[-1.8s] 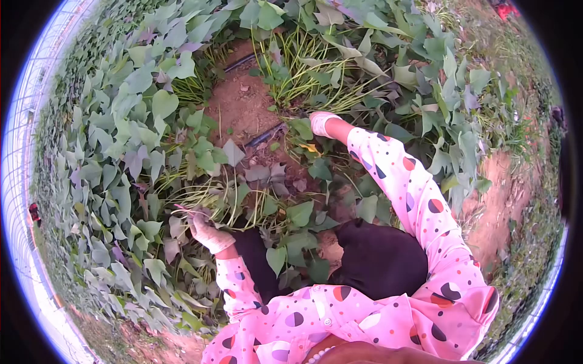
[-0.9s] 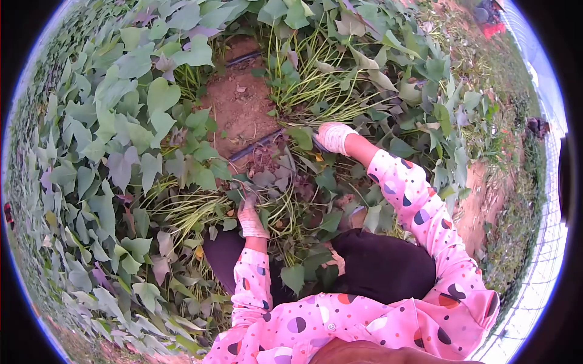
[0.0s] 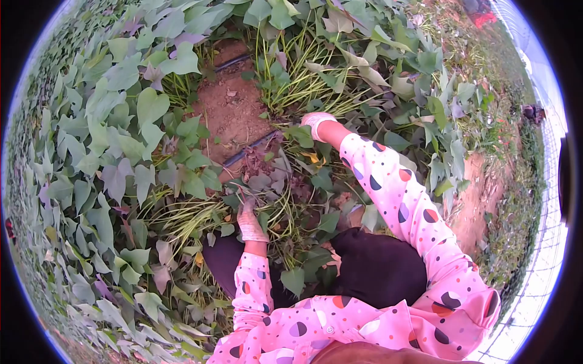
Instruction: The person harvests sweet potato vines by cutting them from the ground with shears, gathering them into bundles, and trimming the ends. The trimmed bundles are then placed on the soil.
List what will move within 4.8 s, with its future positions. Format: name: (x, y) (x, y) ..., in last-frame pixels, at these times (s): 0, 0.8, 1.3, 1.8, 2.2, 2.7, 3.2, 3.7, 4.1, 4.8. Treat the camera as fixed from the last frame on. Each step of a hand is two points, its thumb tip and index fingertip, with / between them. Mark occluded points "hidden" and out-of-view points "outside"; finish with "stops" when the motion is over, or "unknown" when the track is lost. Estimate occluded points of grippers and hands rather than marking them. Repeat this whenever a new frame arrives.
dark metal shears: (293, 125) (276, 112) (274, 111) (274, 111) (273, 113) (273, 105) (278, 104) (451, 57) (542, 202) (327, 132)
large bundle of sweet potato vines: (262, 187) (261, 188) (261, 185) (259, 186) (265, 185) (260, 186) (259, 184) (259, 189) (370, 310) (240, 321)
left hand: (249, 200)/(254, 195) (247, 199)/(253, 194) (249, 199)/(253, 195) (248, 201)/(252, 197) (249, 198)/(254, 195) (249, 199)/(253, 195) (248, 198)/(251, 194) (246, 206)/(248, 200) (367, 304)/(334, 280) (200, 323)/(172, 303)
right hand: (301, 134)/(308, 130) (303, 114)/(300, 114) (290, 104)/(291, 106) (295, 111)/(292, 108) (292, 103)/(292, 102) (297, 103)/(293, 101) (298, 101)/(297, 100) (428, 71)/(423, 65) (479, 274)/(479, 256) (326, 135)/(339, 136)

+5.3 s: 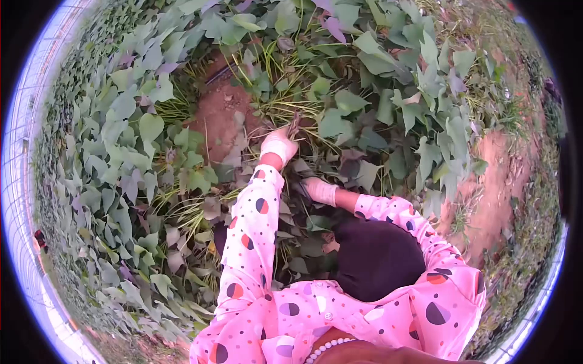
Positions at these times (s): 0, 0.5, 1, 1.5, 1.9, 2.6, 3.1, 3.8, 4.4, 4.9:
dark metal shears: (301, 188) (322, 116) (306, 114) (327, 119) (340, 149) (274, 164) (332, 142) (384, 145) (405, 167) (378, 183)
large bundle of sweet potato vines: (264, 150) (254, 162) (273, 156) (282, 162) (218, 256) (250, 207) (258, 196) (276, 207) (303, 182) (303, 178)
left hand: (293, 142)/(288, 130) (284, 145)/(276, 137) (295, 134)/(287, 131) (289, 146)/(286, 141) (166, 278)/(166, 263) (258, 170)/(254, 165) (258, 154)/(253, 152) (291, 172)/(284, 164) (357, 157)/(352, 147) (352, 161)/(348, 155)
right hand: (298, 191)/(297, 190) (324, 118)/(333, 129) (299, 118)/(316, 118) (320, 123)/(322, 135) (335, 148)/(335, 155) (275, 167)/(277, 168) (332, 132)/(326, 148) (388, 142)/(374, 151) (406, 160)/(395, 168) (377, 171)/(370, 186)

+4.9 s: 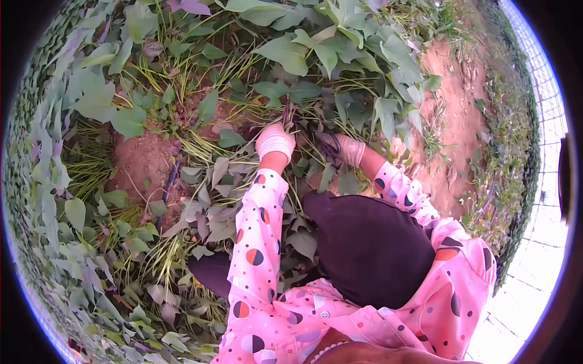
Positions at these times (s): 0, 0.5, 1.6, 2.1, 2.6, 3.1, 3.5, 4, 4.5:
dark metal shears: (325, 146) (326, 148) (276, 98) (278, 95) (280, 93) (350, 130) (348, 156) hidden outside
large bundle of sweet potato vines: (241, 177) (244, 174) (182, 283) (235, 171) (216, 154) (206, 266) (218, 361) outside outside
left hand: (285, 135)/(279, 130) (293, 138)/(284, 134) (148, 307)/(138, 302) (228, 129)/(220, 121) (249, 102)/(240, 98) (179, 287)/(172, 276) outside outside outside
right hand: (318, 133)/(318, 153) (323, 151)/(311, 138) (273, 103)/(286, 115) (287, 92)/(285, 98) (273, 96)/(272, 97) (344, 126)/(337, 134) (308, 175)/(298, 168) outside outside

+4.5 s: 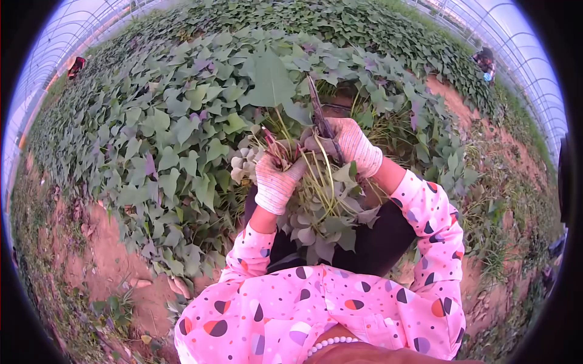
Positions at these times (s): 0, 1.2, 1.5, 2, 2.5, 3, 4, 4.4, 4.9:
dark metal shears: (321, 120) (322, 149) (338, 130) (323, 151) (325, 120) (362, 225) (380, 306) (415, 275) (392, 164)
large bundle of sweet potato vines: (317, 189) (330, 201) (323, 194) (334, 194) (378, 222) (489, 243) (370, 325) (370, 325) hidden
left hand: (306, 160)/(298, 147) (325, 172)/(320, 162) (309, 167)/(312, 147) (303, 169)/(305, 153) (404, 232)/(419, 232) (344, 158)/(350, 146) (291, 164)/(295, 159) (310, 166)/(314, 164) (352, 171)/(354, 166)
right hand: (307, 146)/(308, 143) (312, 162)/(318, 152) (320, 144)/(325, 142) (313, 161)/(312, 154) (331, 141)/(331, 134) (517, 250)/(517, 247) (373, 308)/(379, 310) (413, 272)/(418, 278) (388, 164)/(388, 174)

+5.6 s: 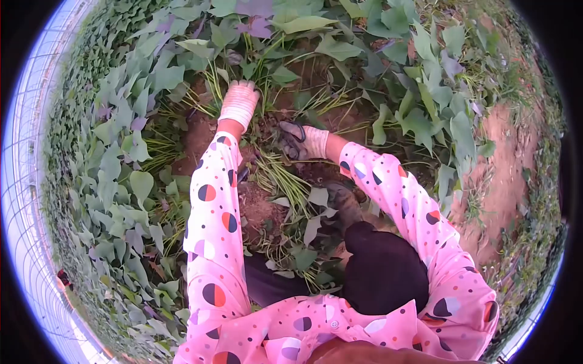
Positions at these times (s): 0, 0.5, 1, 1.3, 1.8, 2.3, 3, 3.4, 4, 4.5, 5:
dark metal shears: (286, 135) (277, 136) (291, 141) (292, 150) (306, 141) (292, 119) (244, 117) (248, 102) (262, 91) (283, 214) (488, 294)
small bundle of sweet potato vines: (232, 73) (229, 80) (149, 169) (119, 265) (243, 212) (246, 151) (245, 168) (246, 170) (257, 167) (264, 153) hidden
left hand: (247, 101)/(251, 95) (241, 107)/(243, 106) (119, 219)/(116, 208) (107, 329)/(100, 327) (256, 254)/(263, 245) (238, 135)/(245, 111) (245, 164)/(237, 140) (246, 165)/(237, 141) (247, 165)/(238, 146) (258, 217)/(243, 195) outside/(494, 324)
right hand: (281, 122)/(282, 140) (271, 122)/(268, 136) (289, 139)/(288, 159) (287, 147)/(293, 166) (299, 132)/(300, 152) (282, 118)/(294, 127) (229, 99)/(234, 112) (250, 109)/(252, 104) (271, 98)/(274, 95) (289, 238)/(291, 216) (474, 311)/(487, 285)

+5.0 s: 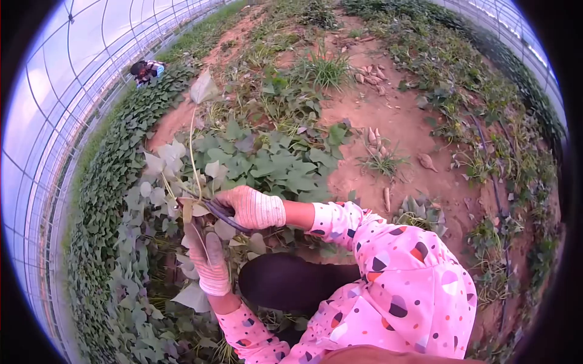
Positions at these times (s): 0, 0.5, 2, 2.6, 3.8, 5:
dark metal shears: (217, 211) (396, 151) (272, 181) (205, 250) (213, 254) (217, 250)
small bundle of sweet potato vines: (187, 196) (416, 129) (352, 257) hidden hidden hidden
leafy sweet potato sprig: hidden hidden hidden (184, 266) (187, 246) (179, 239)
left hand: (208, 236)/(189, 215) (226, 289)/(229, 282) (261, 302)/(262, 297) (208, 273)/(205, 268) (200, 258)/(202, 261) (195, 253)/(196, 250)
right hand: (225, 221)/(220, 210) (408, 152)/(405, 143) (268, 180)/(271, 192) (196, 251)/(210, 257) (207, 255)/(219, 265) (214, 247)/(219, 258)

